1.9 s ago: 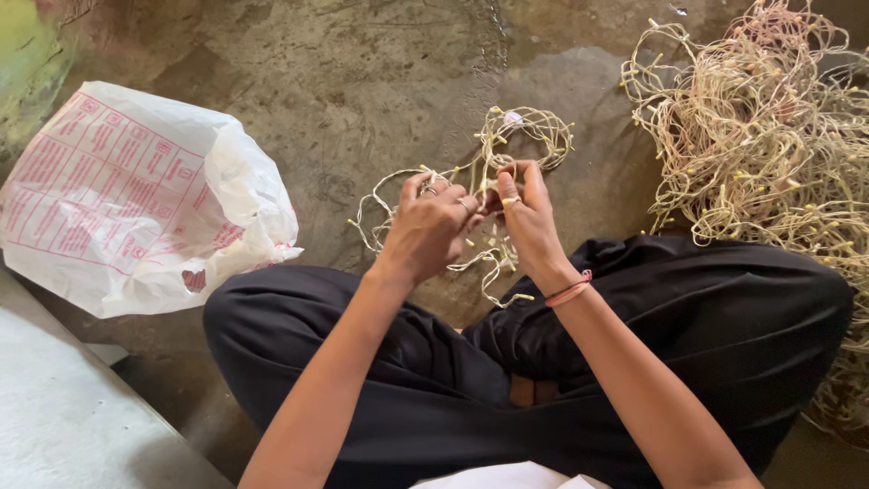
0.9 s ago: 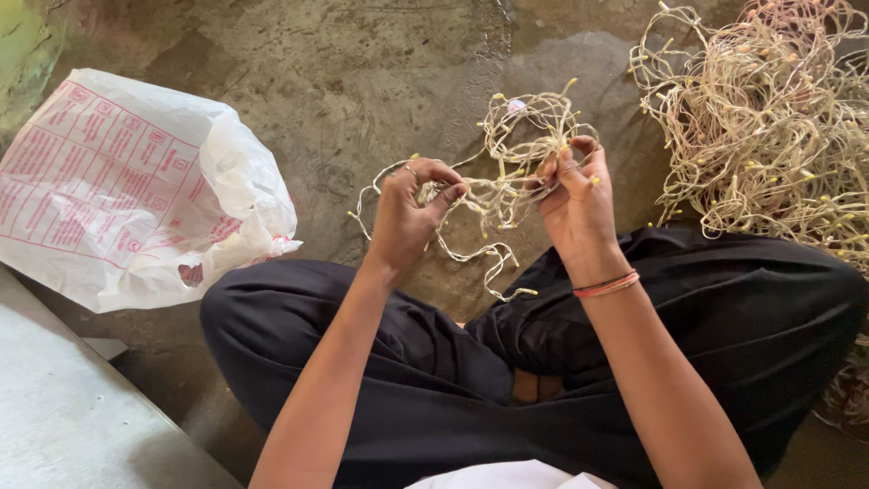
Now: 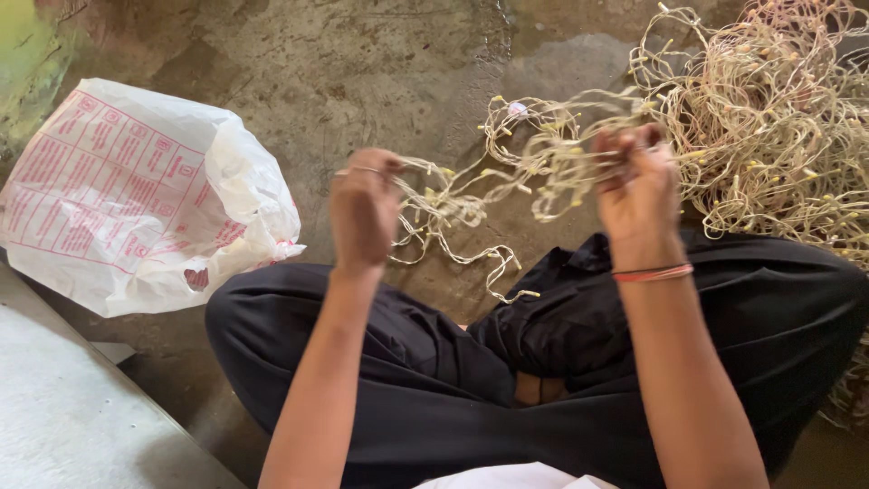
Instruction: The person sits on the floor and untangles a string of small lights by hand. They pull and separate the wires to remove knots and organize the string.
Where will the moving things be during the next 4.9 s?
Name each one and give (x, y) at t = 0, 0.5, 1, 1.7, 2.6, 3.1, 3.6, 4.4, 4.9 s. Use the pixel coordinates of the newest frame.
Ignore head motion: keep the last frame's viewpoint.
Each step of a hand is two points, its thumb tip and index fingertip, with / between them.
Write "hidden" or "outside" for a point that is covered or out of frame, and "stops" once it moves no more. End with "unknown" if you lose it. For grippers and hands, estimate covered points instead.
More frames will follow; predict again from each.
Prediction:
cream string of small lights with white plug: (502, 179) (519, 195) (506, 186) (516, 186) (501, 164) (512, 191) (497, 185) (495, 177) (501, 176)
left hand: (400, 177)/(397, 164) (477, 222)/(483, 187) (413, 157)/(427, 147) (459, 197)/(457, 199) (362, 173)/(357, 175) (507, 212)/(497, 181) (461, 175)/(462, 158) (460, 178)/(465, 174) (469, 187)/(472, 176)
right hand: (640, 130)/(648, 127) (576, 141)/(586, 137) (570, 150)/(574, 148) (595, 138)/(593, 138) (681, 123)/(687, 121) (567, 154)/(575, 143) (536, 173)/(545, 158) (552, 159)/(559, 150) (566, 149)/(574, 140)

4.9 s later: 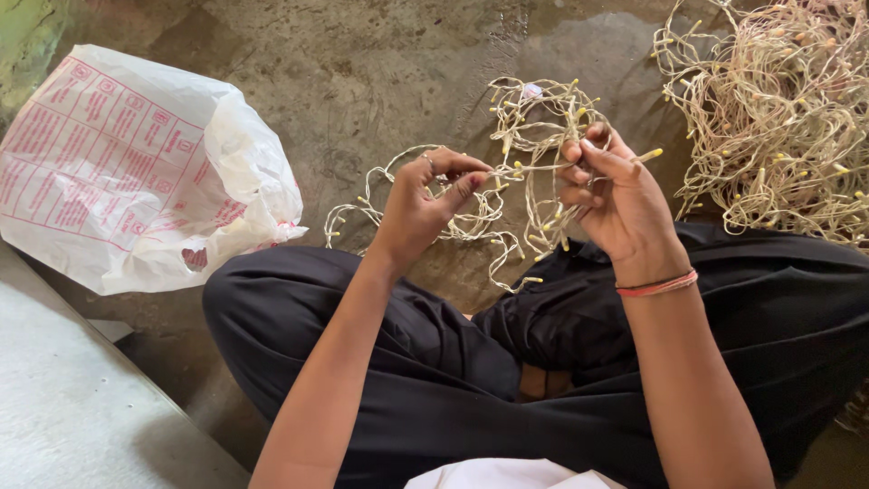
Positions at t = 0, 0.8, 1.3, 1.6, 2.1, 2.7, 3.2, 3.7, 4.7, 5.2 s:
cream string of small lights with white plug: (516, 171) (518, 174) (512, 169) (498, 148) (479, 201) (495, 194) (493, 190) (493, 188) (500, 194) (506, 191)
left hand: (482, 182)/(486, 170) (481, 187)/(478, 182) (471, 172)/(467, 168) (423, 146)/(418, 147) (421, 147)/(417, 143) (480, 177)/(475, 164) (463, 174)/(469, 165) (466, 171)/(465, 168) (483, 182)/(484, 169) (492, 198)/(493, 185)
right hand: (585, 144)/(594, 135) (587, 147)/(597, 140) (582, 148)/(587, 139) (648, 138)/(646, 135) (543, 257)/(550, 216) (515, 167)/(517, 162) (530, 165)/(524, 168) (531, 167)/(530, 169) (519, 178)/(515, 195) (520, 178)/(511, 190)

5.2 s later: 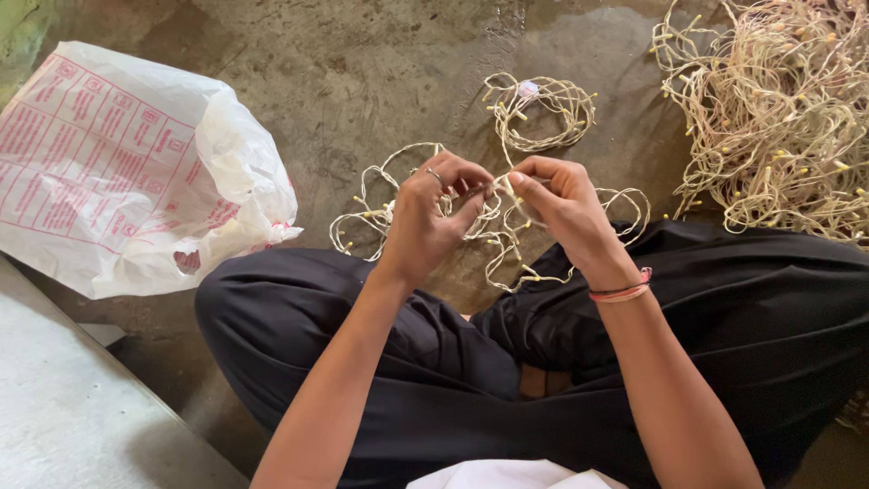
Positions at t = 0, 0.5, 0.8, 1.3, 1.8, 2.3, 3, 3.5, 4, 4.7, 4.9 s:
cream string of small lights with white plug: (500, 190) (494, 194) (492, 197) (487, 198) (517, 195) (491, 196) (505, 196) (490, 200) (493, 192) (513, 198) (500, 195)
left hand: (486, 197)/(487, 184) (476, 182)/(467, 175) (471, 172)/(465, 173) (478, 182)/(476, 179) (503, 212)/(505, 220) (467, 174)/(467, 158) (492, 194)/(506, 187) (471, 173)/(465, 167) (466, 187)/(472, 174) (504, 193)/(500, 197) (487, 191)/(489, 184)
right hand: (514, 176)/(506, 189) (512, 182)/(514, 178) (517, 197)/(516, 188) (491, 191)/(500, 164) (555, 139)/(558, 151) (508, 194)/(503, 202) (542, 177)/(536, 260) (534, 168)/(546, 245) (516, 167)/(529, 157) (544, 147)/(541, 159) (521, 167)/(525, 162)

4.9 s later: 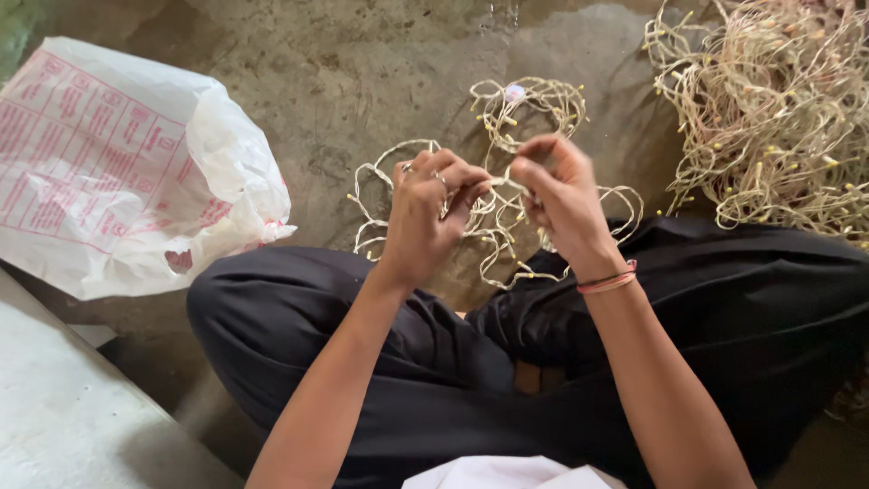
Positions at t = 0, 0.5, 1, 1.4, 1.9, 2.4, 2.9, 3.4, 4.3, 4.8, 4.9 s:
left hand: (484, 189)/(486, 182) (487, 197)/(500, 173) (475, 173)/(478, 177) (484, 177)/(481, 180) (479, 188)/(482, 190) (479, 196)/(484, 184) (478, 182)/(484, 189) (492, 198)/(489, 209) (473, 181)/(472, 176) (456, 166)/(462, 192) (462, 165)/(462, 175)
right hand: (518, 165)/(522, 160) (526, 204)/(515, 219) (523, 177)/(508, 210) (529, 161)/(523, 151) (520, 164)/(528, 177) (501, 179)/(504, 183) (496, 203)/(490, 198) (492, 200)/(488, 189) (496, 219)/(504, 209) (568, 151)/(546, 218) (567, 148)/(549, 219)

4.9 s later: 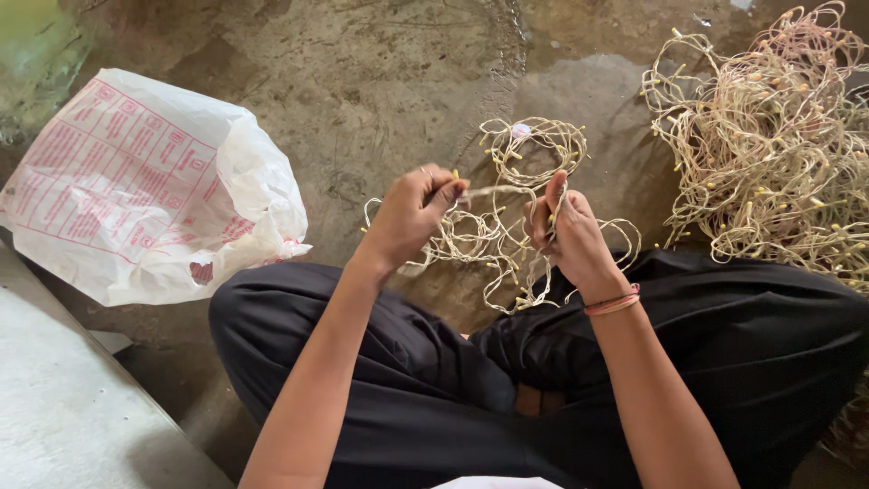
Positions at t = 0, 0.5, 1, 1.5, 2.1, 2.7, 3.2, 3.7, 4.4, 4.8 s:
cream string of small lights with white plug: (500, 211) (502, 211) (513, 203) (514, 172) (490, 185) (490, 208) (532, 185) (519, 145) (483, 195) (492, 192)
left hand: (465, 187)/(465, 196) (470, 194)/(467, 186) (420, 211)/(417, 199) (358, 129)/(376, 155) (324, 116)/(325, 111) (471, 192)/(488, 154) (391, 202)/(379, 202) (274, 101)/(292, 132) (439, 193)/(434, 186) (428, 187)/(418, 189)
right hand: (564, 174)/(546, 240) (572, 164)/(580, 230) (684, 135)/(678, 207) (735, 131)/(726, 204) (628, 149)/(602, 179) (478, 235)/(480, 200) (721, 84)/(685, 123) (769, 126)/(753, 136) (492, 207)/(486, 193) (541, 181)/(534, 200)

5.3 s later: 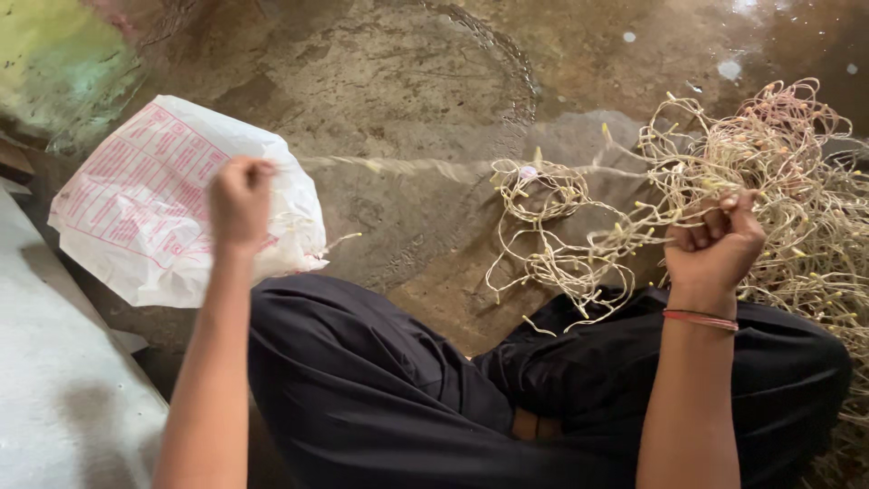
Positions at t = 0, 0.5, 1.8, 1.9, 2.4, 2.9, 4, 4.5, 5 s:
cream string of small lights with white plug: (543, 204) (537, 208) (524, 214) (522, 210) (513, 230) (503, 223) (487, 222) (481, 233) (487, 235)
left hand: (266, 161)/(270, 167) (237, 88)/(236, 114) (375, 164)/(367, 171) (306, 152)/(307, 159) (497, 246)/(496, 207) (428, 170)/(437, 173) (370, 166)/(384, 175) (376, 169)/(397, 173) (364, 160)/(377, 171)
right hand: (748, 186)/(730, 208) (659, 188)/(642, 212) (618, 190)/(590, 200) (658, 184)/(630, 195) (543, 222)/(533, 246) (511, 250)/(511, 222) (527, 237)/(518, 227) (488, 263)/(492, 253) (532, 231)/(518, 238)

